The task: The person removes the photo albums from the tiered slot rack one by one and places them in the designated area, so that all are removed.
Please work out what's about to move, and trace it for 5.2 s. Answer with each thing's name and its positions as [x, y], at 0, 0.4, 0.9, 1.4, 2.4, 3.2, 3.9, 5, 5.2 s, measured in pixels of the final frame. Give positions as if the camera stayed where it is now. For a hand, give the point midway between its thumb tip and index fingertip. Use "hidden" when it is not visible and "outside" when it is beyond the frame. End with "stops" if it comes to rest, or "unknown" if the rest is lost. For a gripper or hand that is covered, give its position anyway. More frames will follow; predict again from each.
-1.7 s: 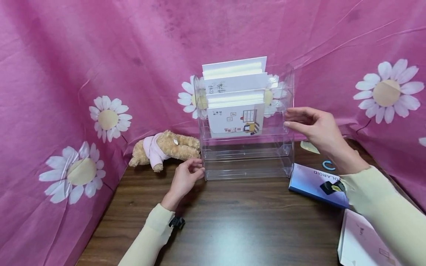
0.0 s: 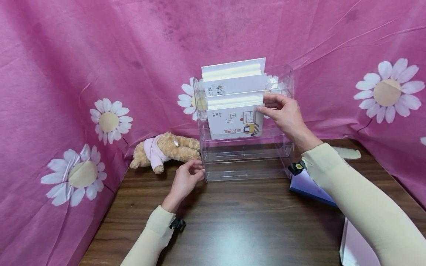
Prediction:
white photo album with cartoon room illustration: [236, 120] [235, 120] [235, 119] [235, 119] [237, 116] [239, 114] [242, 114] [250, 145] [252, 154]
right hand: [264, 102] [264, 103] [265, 103] [265, 104] [268, 101] [270, 98] [275, 99] [287, 132] [289, 142]

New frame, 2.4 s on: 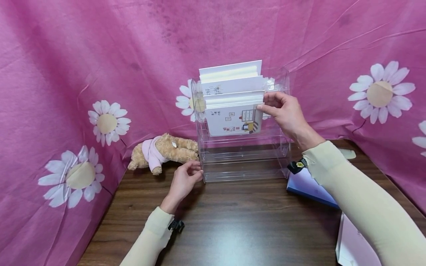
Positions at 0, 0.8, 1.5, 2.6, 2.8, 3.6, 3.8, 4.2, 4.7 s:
white photo album with cartoon room illustration: [234, 117] [236, 115] [239, 115] [248, 145] [249, 155] [255, 194] [256, 203] [256, 208] [255, 212]
right hand: [264, 102] [266, 100] [272, 101] [283, 133] [285, 143] [289, 179] [289, 187] [288, 194] [287, 195]

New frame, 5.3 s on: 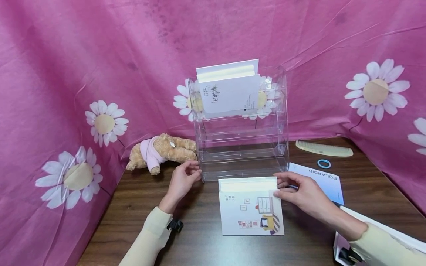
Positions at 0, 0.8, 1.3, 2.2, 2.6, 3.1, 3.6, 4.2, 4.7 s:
right hand: [279, 185] [271, 184] [268, 184] [268, 186] [268, 185] [267, 186] [265, 187] [266, 183] [265, 167]

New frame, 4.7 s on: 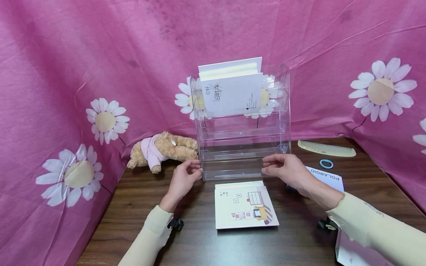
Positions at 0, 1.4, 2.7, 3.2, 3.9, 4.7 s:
right hand: [267, 167] [264, 86] [259, 73] stops

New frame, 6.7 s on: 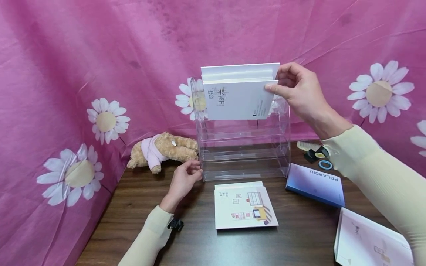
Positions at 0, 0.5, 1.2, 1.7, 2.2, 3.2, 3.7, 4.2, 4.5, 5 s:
white photo album with black Chinese lettering: hidden [250, 111] [266, 138] [280, 170] [287, 201] [277, 252] [281, 252] [287, 251] [289, 252] [292, 251]

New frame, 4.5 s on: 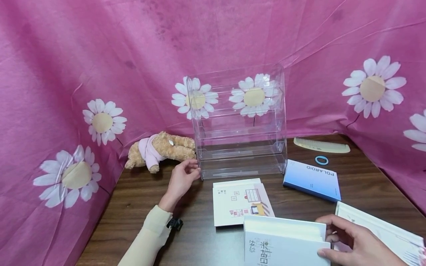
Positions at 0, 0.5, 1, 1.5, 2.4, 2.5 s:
white photo album with black Chinese lettering: [287, 247] [290, 245] [293, 243] [297, 240] [305, 237] [306, 237]
right hand: [326, 241] [325, 238] [328, 234] [333, 230] [345, 230] [347, 230]

